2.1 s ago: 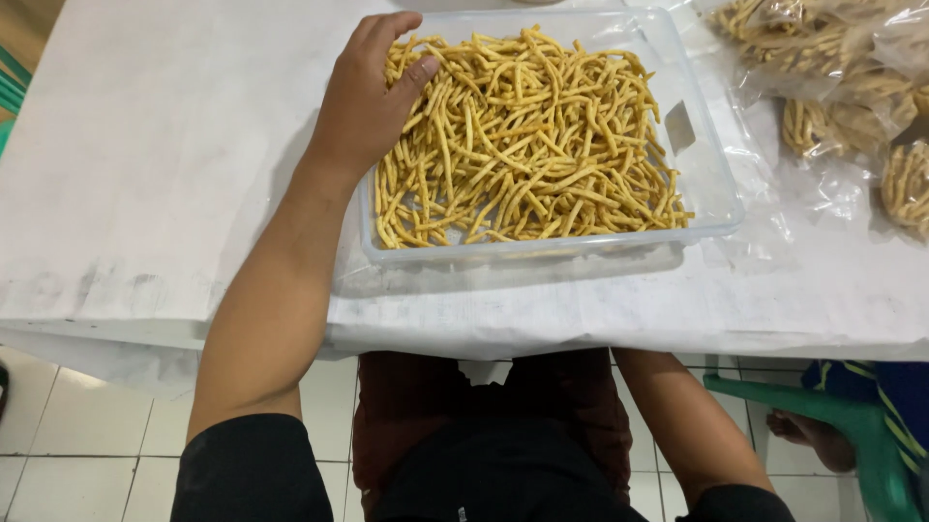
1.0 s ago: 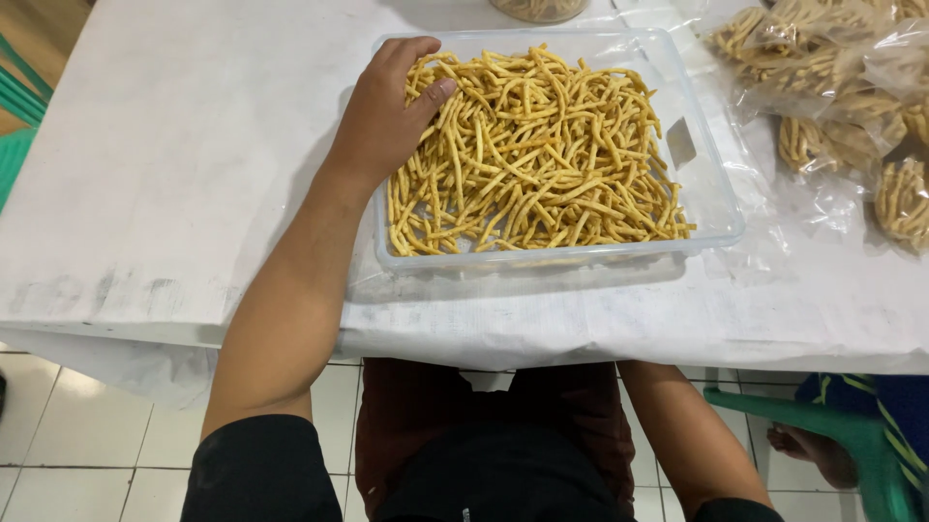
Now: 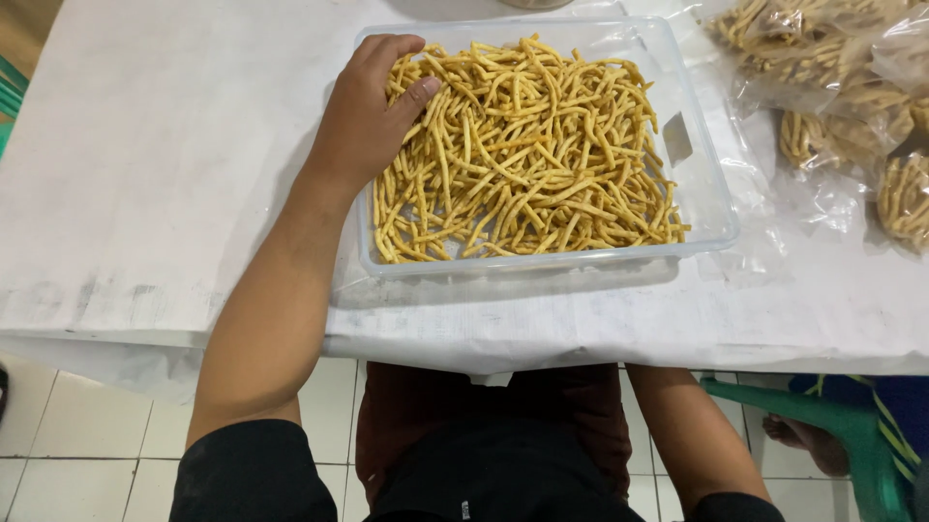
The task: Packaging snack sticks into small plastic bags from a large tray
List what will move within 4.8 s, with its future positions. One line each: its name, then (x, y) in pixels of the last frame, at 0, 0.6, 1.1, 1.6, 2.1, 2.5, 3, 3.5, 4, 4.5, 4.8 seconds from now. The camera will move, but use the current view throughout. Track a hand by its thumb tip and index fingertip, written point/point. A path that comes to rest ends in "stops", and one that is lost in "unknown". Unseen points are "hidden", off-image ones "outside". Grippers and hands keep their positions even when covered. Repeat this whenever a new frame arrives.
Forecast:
small clear plastic bag: hidden hidden hidden hidden hidden hidden (637, 14) outside (641, 3) (579, 87) (580, 63)
left hand: (433, 78)/(424, 43) (424, 70)/(417, 36) (374, 73)/outside (360, 92)/outside (377, 38)/(352, 13) (324, 7)/outside (302, 14)/(327, 3) outside outside outside outside
right hand: (571, 380)/(585, 379) (684, 362)/(687, 362) outside/(921, 239) (735, 193)/(718, 162) (758, 110)/(751, 78) (680, 35)/outside (661, 17)/outside outside (639, 45)/outside (681, 0)/outside (686, 31)/outside

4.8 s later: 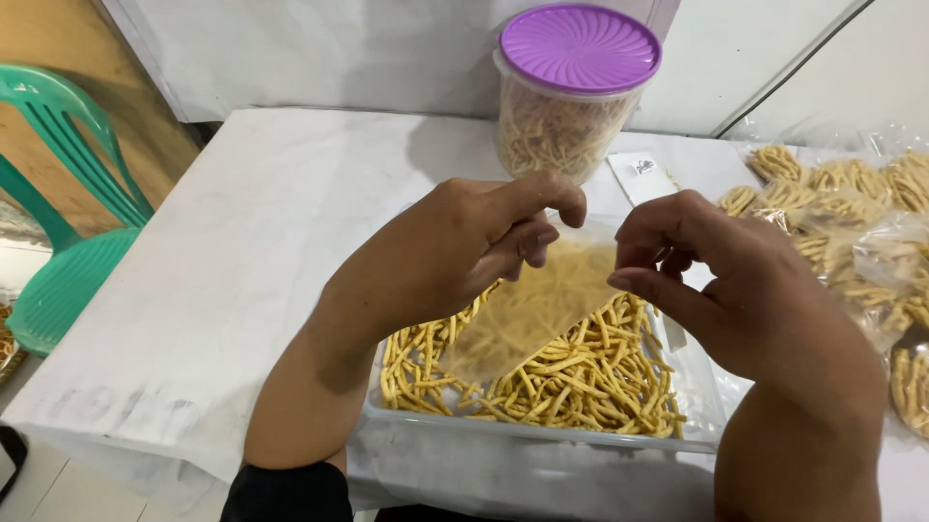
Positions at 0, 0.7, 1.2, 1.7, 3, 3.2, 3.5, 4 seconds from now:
small clear plastic bag: (534, 302) (554, 337) (497, 215) (478, 190) (495, 193) (492, 192) stops
left hand: (545, 236)/(569, 223) (571, 299)/(550, 293) (510, 208)/(480, 212) (492, 176)/(465, 186) (500, 175)/(470, 188) stops
right hand: (618, 282)/(628, 258) (606, 315)/(622, 311) (631, 320)/(619, 262) (529, 370)/(514, 357) (561, 378)/(570, 373) (563, 377)/(568, 376) (569, 362)/(571, 367) (557, 361)/(546, 308)

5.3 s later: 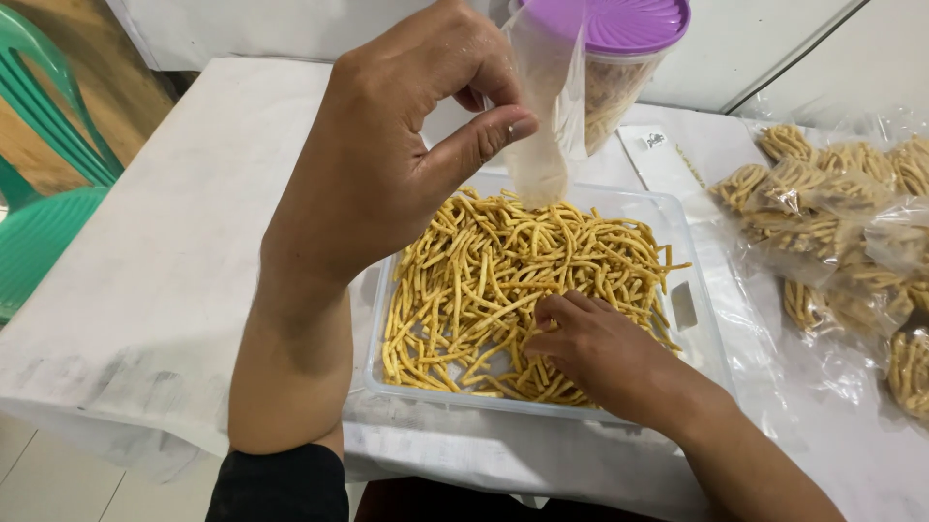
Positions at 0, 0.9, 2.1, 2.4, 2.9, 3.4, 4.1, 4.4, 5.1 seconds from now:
small clear plastic bag: (546, 104) (411, 126) (393, 139) (393, 142) (397, 144) (403, 148) (411, 145) (411, 147) (427, 149)
bunch of yellow snack sticks: hidden hidden hidden hidden hidden (441, 280) (447, 281) (453, 280) (580, 198)
left hand: (545, 107)/(508, 121) (370, 194)/(368, 197) (364, 185)/(363, 192) (364, 184)/(364, 194) (368, 185)/(367, 194) (370, 185)/(369, 192) (376, 183)/(374, 192) (374, 184)/(373, 192) (388, 191)/(385, 201)
right hand: (552, 358)/(536, 368) (468, 269)/(446, 212) (485, 332)/(442, 293) (429, 270)/(465, 249) (395, 281)/(436, 244) (408, 282)/(440, 224) (416, 281)/(441, 218) (429, 282)/(441, 218) (548, 221)/(579, 145)

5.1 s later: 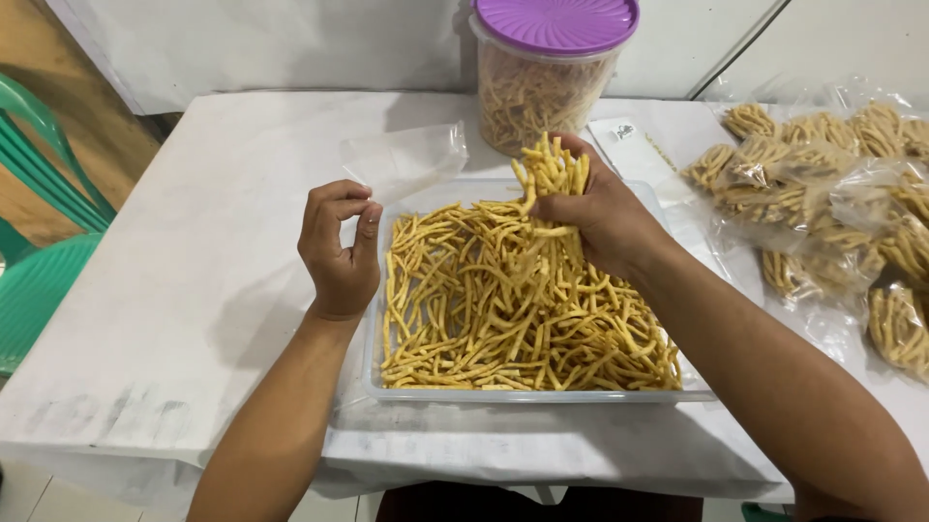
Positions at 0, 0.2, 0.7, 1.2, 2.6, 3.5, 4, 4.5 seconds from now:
small clear plastic bag: (406, 160) (414, 163) (462, 195) hidden (553, 224) (519, 170) (513, 164) (507, 139)
bunch of yellow snack sticks: (555, 191) (581, 188) (602, 181) (623, 174) (631, 180) (607, 214) stops
left hand: (374, 202)/(372, 212) (384, 205)/(381, 216) (459, 200)/(466, 193) (566, 262)/(550, 252) (548, 232)/(532, 250) (527, 215)/(541, 176) (524, 207)/(532, 165) (534, 192)/(535, 144)
right hand: (526, 215)/(548, 142) (551, 208)/(573, 132) (562, 206)/(609, 112) (588, 180)/(646, 99) (635, 163)/(620, 160) (585, 189)/(644, 145) (591, 198)/(579, 194) (591, 188)/(582, 194)

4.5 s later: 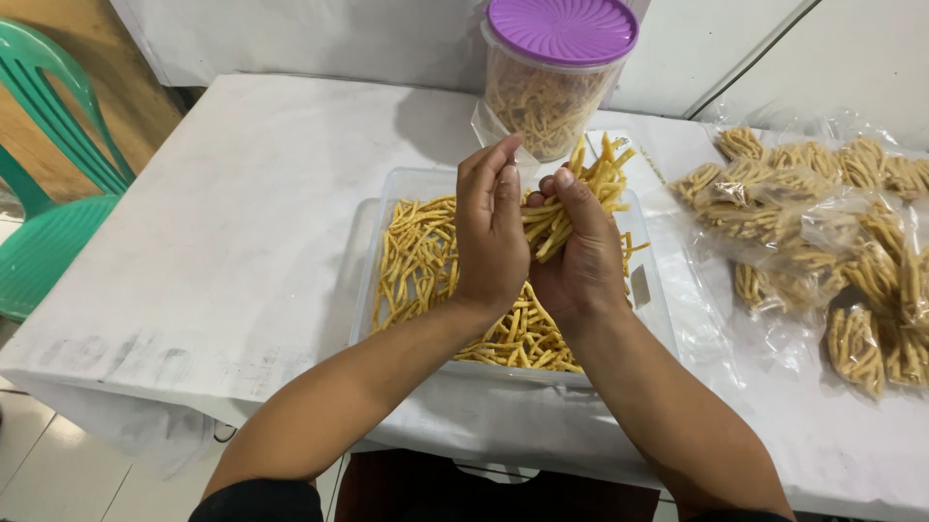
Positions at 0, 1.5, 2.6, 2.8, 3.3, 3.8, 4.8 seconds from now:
small clear plastic bag: (491, 128) (580, 156) (541, 182) (525, 197) (556, 199) (536, 197) (510, 209)
bunch of yellow snack sticks: (576, 200) (718, 116) (669, 117) (659, 124) (646, 142) (647, 141) (624, 147)
left hand: (510, 175)/(516, 135) (561, 199)/(563, 196) (550, 173)/(571, 155) (546, 176)/(562, 166) (552, 205)/(574, 199) (561, 178)/(570, 174) (553, 158)/(559, 157)
right hand: (562, 178)/(556, 184) (751, 98)/(721, 93) (658, 114)/(646, 102) (646, 115)/(629, 111) (643, 118)/(623, 123) (639, 120)/(621, 122) (582, 151)/(587, 134)

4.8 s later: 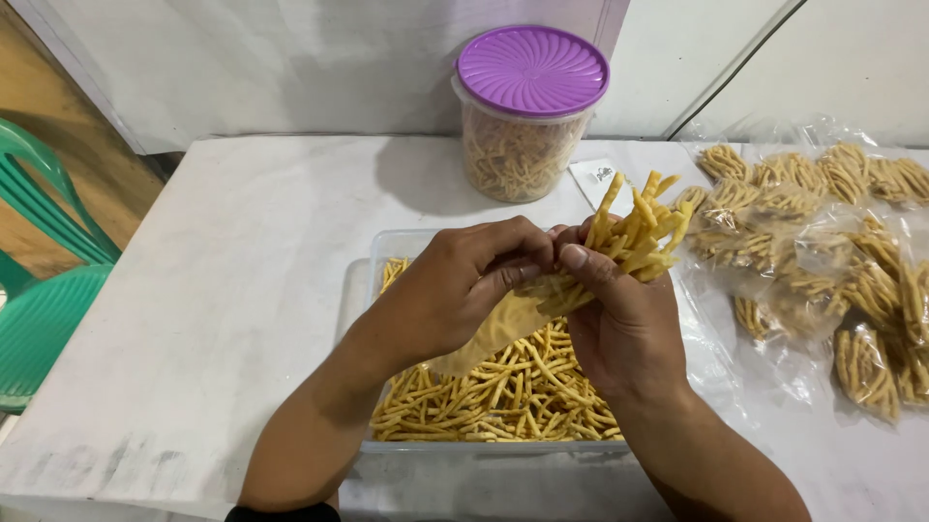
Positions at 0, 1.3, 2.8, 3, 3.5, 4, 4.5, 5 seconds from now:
small clear plastic bag: (501, 322) (469, 358) (487, 335) (481, 347) (532, 327) (531, 326) (533, 307) (542, 329)
bunch of yellow snack sticks: (613, 249) (604, 275) (591, 262) (575, 275) (535, 327) (534, 323) (533, 313) (542, 333)
left hand: (540, 268)/(546, 267) (532, 261)/(535, 265) (537, 254)/(543, 257) (537, 249)/(541, 252) (537, 262)/(541, 267) (526, 292)/(527, 222) (542, 317)/(556, 298) (529, 314)/(563, 286)
right hand: (569, 256)/(572, 233) (579, 300)/(585, 275) (556, 285)/(559, 242) (566, 285)/(560, 240) (596, 242)/(564, 217) (563, 276)/(562, 274) (580, 289)/(586, 291) (588, 274)/(589, 285)

